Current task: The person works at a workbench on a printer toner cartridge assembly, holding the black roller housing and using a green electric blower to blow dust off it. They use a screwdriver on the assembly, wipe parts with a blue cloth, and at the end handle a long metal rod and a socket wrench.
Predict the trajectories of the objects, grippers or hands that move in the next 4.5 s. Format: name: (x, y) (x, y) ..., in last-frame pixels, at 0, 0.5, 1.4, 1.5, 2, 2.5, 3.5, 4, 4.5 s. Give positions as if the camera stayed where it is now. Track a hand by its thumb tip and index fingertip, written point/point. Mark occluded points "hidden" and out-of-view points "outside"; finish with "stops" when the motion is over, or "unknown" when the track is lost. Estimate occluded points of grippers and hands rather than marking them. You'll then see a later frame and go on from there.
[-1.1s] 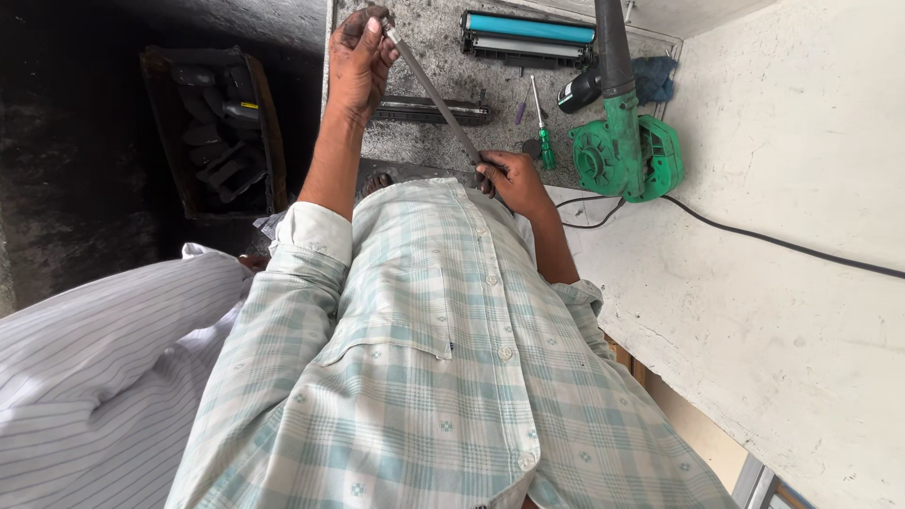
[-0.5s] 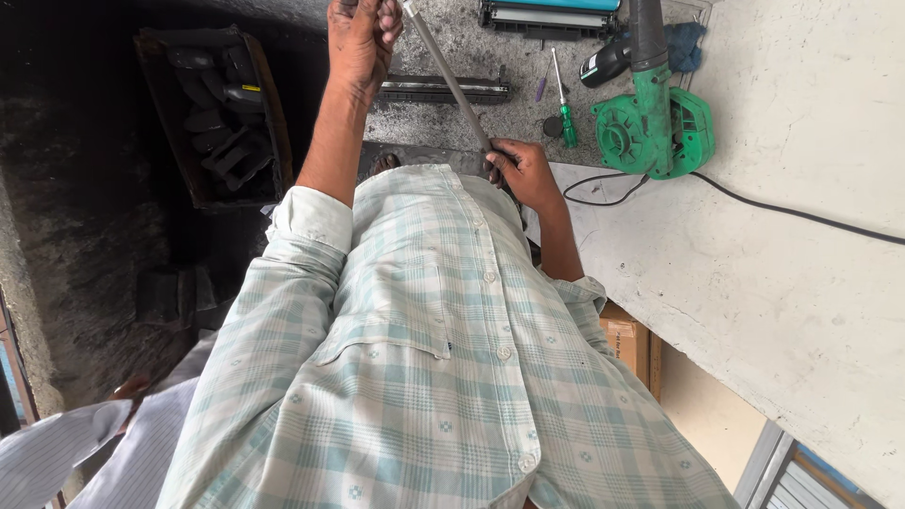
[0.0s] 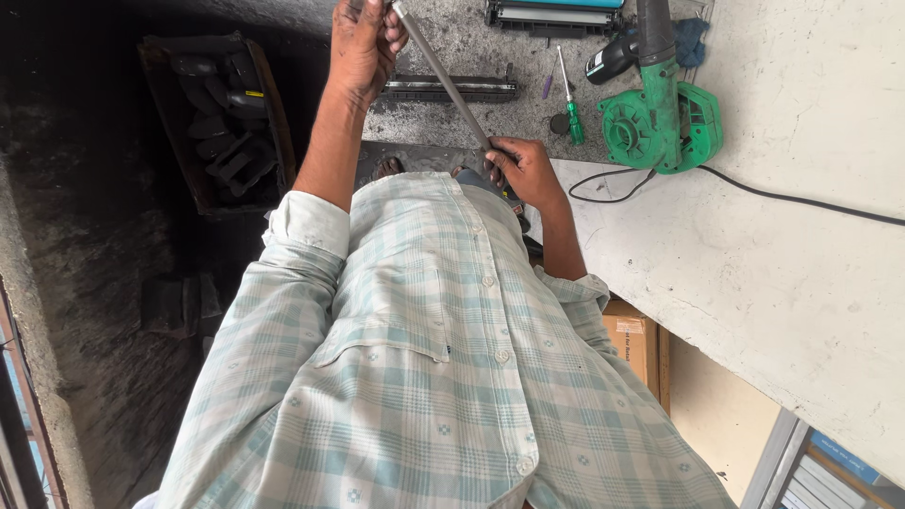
long grey metal roller rod: (444, 78) (469, 93) (497, 81) (499, 82) (510, 71) (532, 79) (536, 92) (539, 96) (505, 95)
black toner cartridge roller housing: (443, 89) (443, 89) (443, 89) (443, 89) (443, 89) (439, 87) hidden hidden (460, 80)
left hand: outside/(385, 15) (418, 35)/(414, 29) (438, 55)/(437, 44) (439, 56)/(437, 45) (429, 59)/(423, 31) (385, 119)/(391, 71) unknown
right hand: (488, 155)/(482, 147) (518, 153)/(516, 141) (571, 114)/(554, 104) (573, 114)/(556, 103) (575, 117)/(559, 112) (580, 128)/(568, 127) (583, 136)/(568, 140) (577, 135)/(566, 138) (560, 120)/(552, 129)

